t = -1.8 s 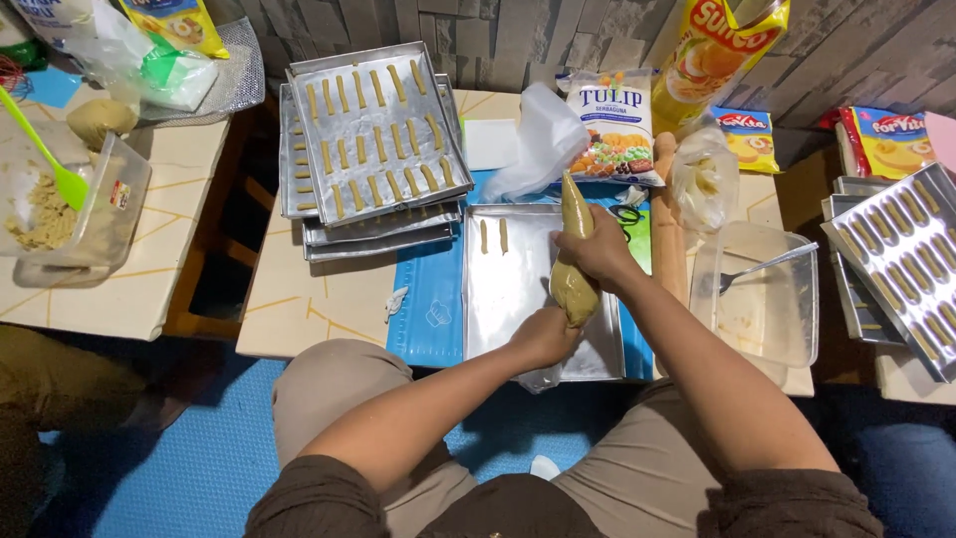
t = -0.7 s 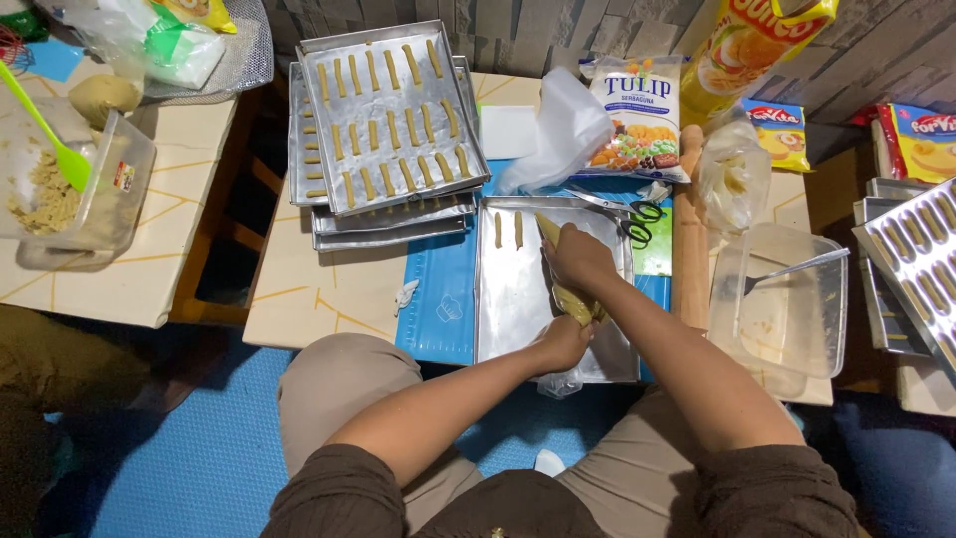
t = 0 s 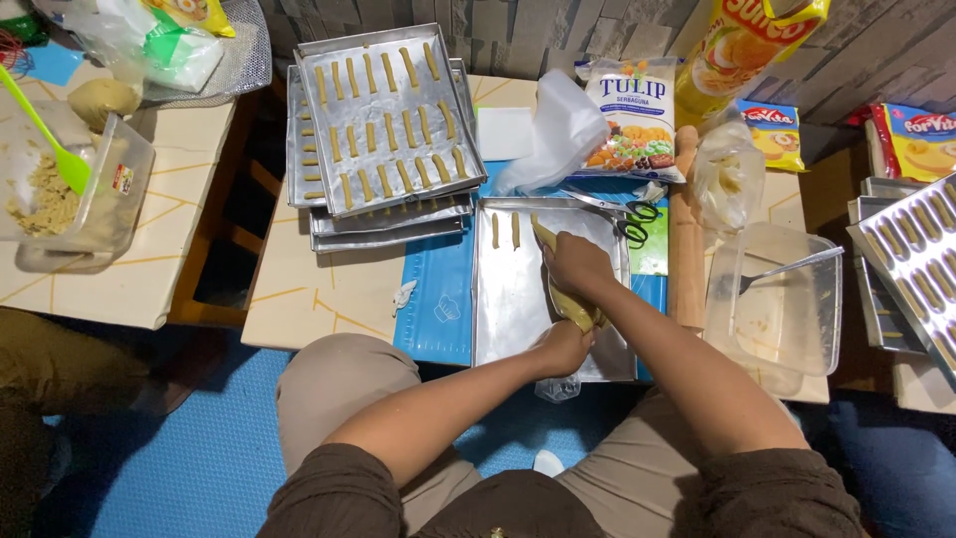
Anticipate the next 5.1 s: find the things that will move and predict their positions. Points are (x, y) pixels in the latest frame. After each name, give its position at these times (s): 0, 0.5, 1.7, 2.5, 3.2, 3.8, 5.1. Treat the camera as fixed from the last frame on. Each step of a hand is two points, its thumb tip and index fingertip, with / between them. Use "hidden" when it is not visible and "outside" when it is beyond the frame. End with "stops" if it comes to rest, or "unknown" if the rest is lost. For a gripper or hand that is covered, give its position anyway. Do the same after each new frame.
clear piping bag of tan dough: (565, 294) (566, 298) (570, 311) (580, 304) (591, 290) (582, 282) (584, 296)
left hand: (598, 333)/(586, 349) (605, 341)/(588, 352) (614, 354)/(593, 369) (608, 356)/(590, 372) (590, 334)/(580, 345) (596, 320)/(577, 328) (603, 332)/(584, 343)
right hand: (547, 249)/(562, 255) (549, 255)/(561, 259) (551, 270)/(560, 275) (561, 277)/(562, 261) (570, 218)/(578, 241) (562, 213)/(580, 232) (562, 229)/(579, 248)

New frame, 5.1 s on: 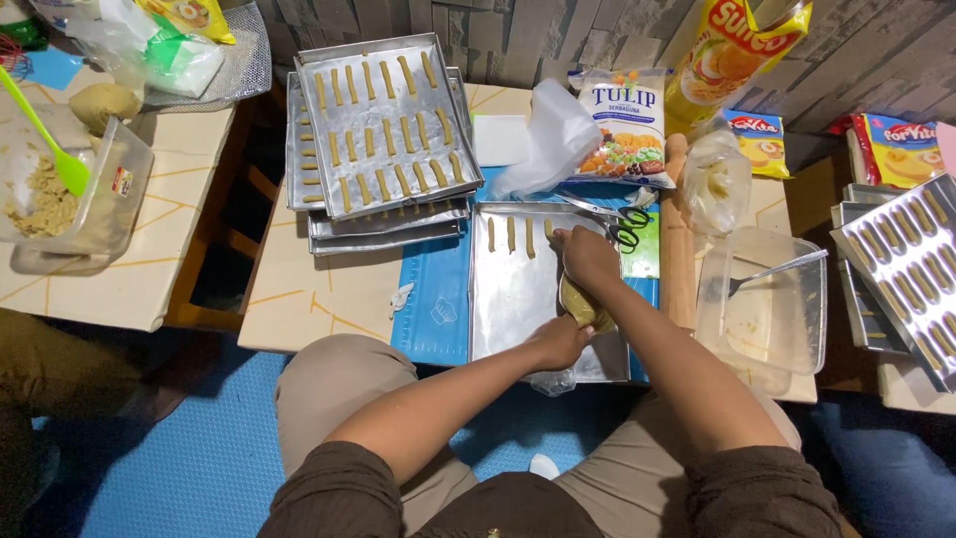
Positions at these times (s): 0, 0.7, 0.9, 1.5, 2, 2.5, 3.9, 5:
clear piping bag of tan dough: (578, 296) (582, 306) (583, 310) (585, 310) (591, 287) (593, 256) (596, 283) (601, 289)
left hand: (597, 330)/(578, 342) (601, 340)/(582, 354) (602, 344)/(581, 358) (599, 346)/(579, 356) (585, 322)/(574, 323) (576, 293)/(577, 297) (563, 314)/(567, 299) (576, 315)/(576, 301)
right hand: (556, 230)/(573, 249) (560, 241)/(573, 261) (559, 244)/(572, 264) (566, 246)/(576, 264) (588, 225)/(599, 230) (581, 207)/(602, 191) (600, 211)/(604, 235) (587, 222)/(594, 227)

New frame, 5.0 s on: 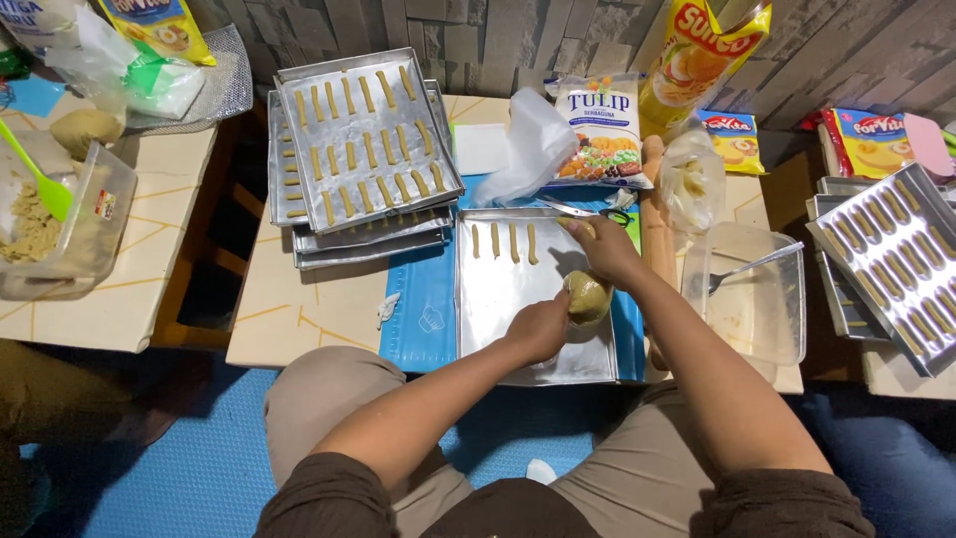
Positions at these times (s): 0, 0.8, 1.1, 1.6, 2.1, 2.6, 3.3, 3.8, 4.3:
clear piping bag of tan dough: (586, 290) (577, 292) (576, 293) (576, 296) (579, 301) (582, 307) (584, 314) stops
left hand: (562, 316)/(562, 303) (561, 309)/(554, 300) (561, 310)/(554, 302) (561, 314)/(555, 308) (562, 321)/(556, 309) (564, 326)/(557, 311) (566, 332)/(561, 317) stops
right hand: (568, 225)/(576, 229) (558, 225)/(572, 238) (557, 227)/(574, 239) (556, 232)/(573, 245) (562, 239)/(577, 248) (567, 249)/(576, 256) (564, 259)/(577, 267) (571, 252)/(577, 268) (571, 252)/(581, 258)

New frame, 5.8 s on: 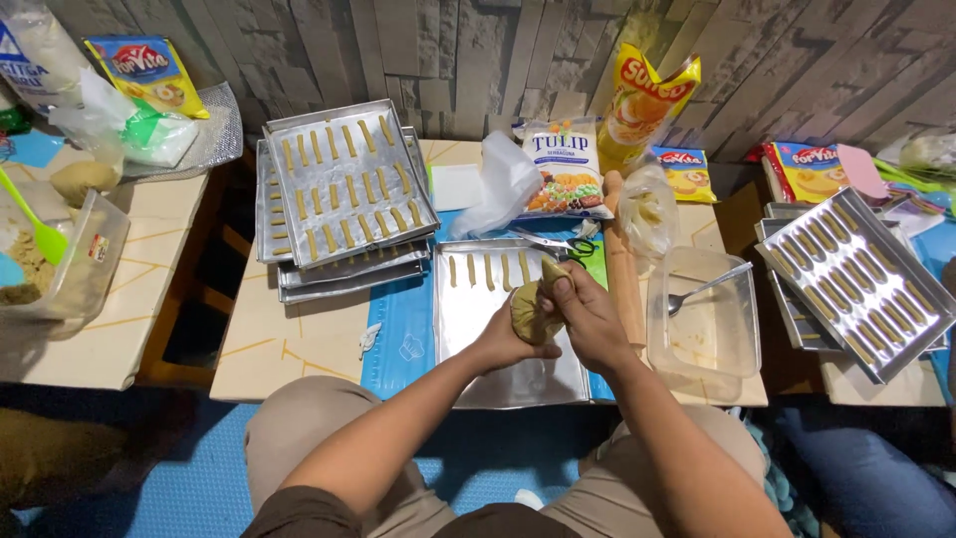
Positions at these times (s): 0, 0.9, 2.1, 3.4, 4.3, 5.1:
clear piping bag of tan dough: (535, 306) (501, 275) (536, 295) (520, 322) (519, 337) (520, 330)
left hand: (563, 357)/(540, 298) (476, 264)/(513, 300) (538, 337)/(520, 319) (514, 298)/(516, 310) (518, 303)/(510, 325) (520, 315)/(516, 322)
right hand: (562, 275)/(538, 281) (521, 252)/(508, 250) (523, 276)/(547, 246) (501, 339)/(498, 286) (508, 332)/(515, 315) (517, 333)/(510, 280)

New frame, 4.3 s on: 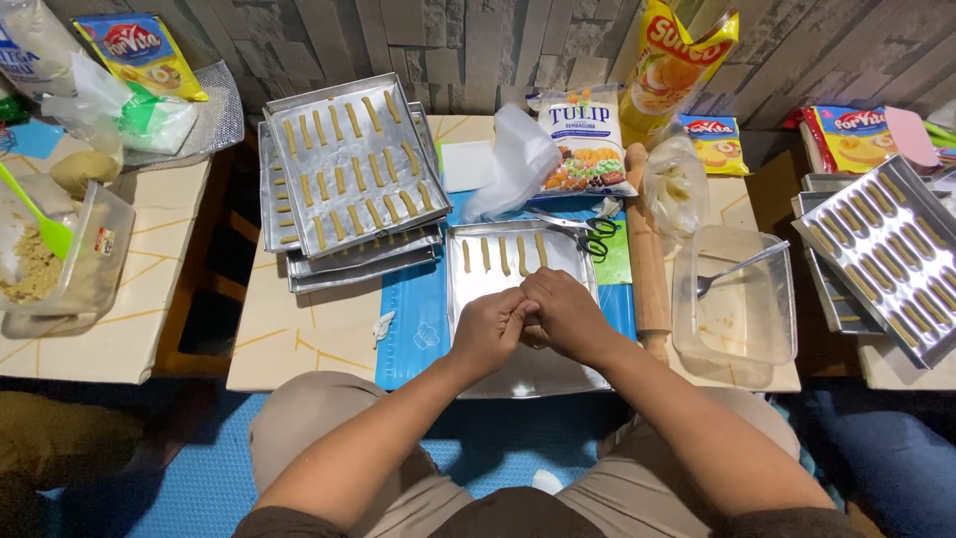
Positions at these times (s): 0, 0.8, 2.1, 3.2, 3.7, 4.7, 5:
clear piping bag of tan dough: (533, 332) (534, 324) (545, 315) (548, 356) (553, 391) (536, 374) (572, 285)
left hand: (532, 297)/(524, 320) (534, 309)/(529, 315) (551, 315)/(533, 269) (573, 394)/(564, 327) (544, 427)/(571, 387) (516, 401)/(561, 350) (574, 331)/(551, 280)
right hand: (521, 325)/(529, 307) (531, 327)/(523, 272) (560, 271)/(530, 283) (598, 250)/(579, 303) (583, 268)/(567, 321) (583, 250)/(573, 305) (650, 212)/(631, 255)

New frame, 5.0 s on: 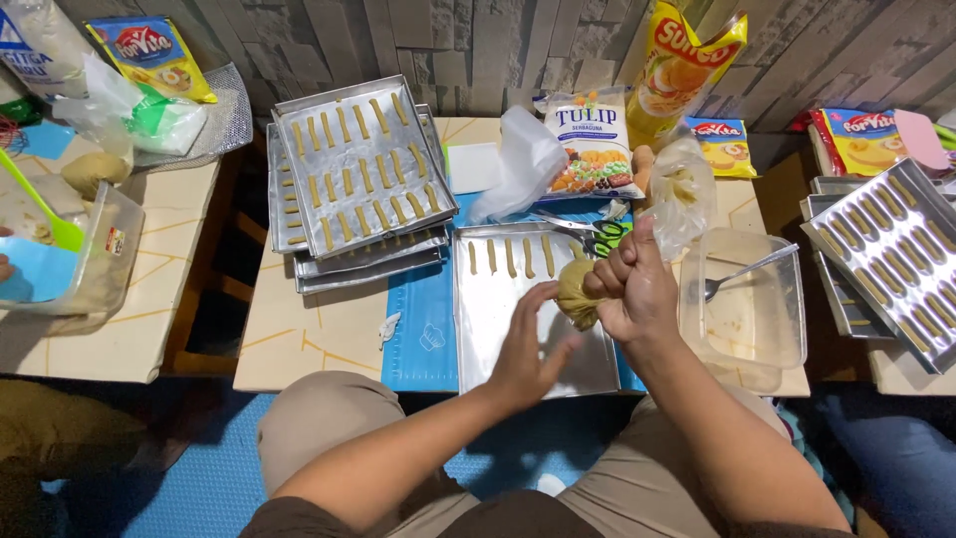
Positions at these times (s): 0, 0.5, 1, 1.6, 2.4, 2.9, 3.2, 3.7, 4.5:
clear piping bag of tan dough: (578, 291) (539, 347) (547, 306) (543, 343) (506, 283) (522, 275) (546, 276) (552, 290) (557, 294)
left hand: (579, 337)/(556, 287) (573, 376)/(559, 340) (567, 334)/(555, 285) (560, 360)/(552, 335) (461, 246)/(501, 246) (459, 250)/(491, 242) (489, 264)/(509, 266) (502, 277)/(523, 273) (523, 292)/(538, 313)
right hand: (657, 219)/(637, 262) (576, 260)/(570, 313) (612, 235)/(601, 285) (547, 272)/(549, 326) (535, 300)/(530, 296) (519, 294)/(518, 288) (547, 276)/(558, 259) (536, 278)/(557, 261) (531, 287)/(553, 258)

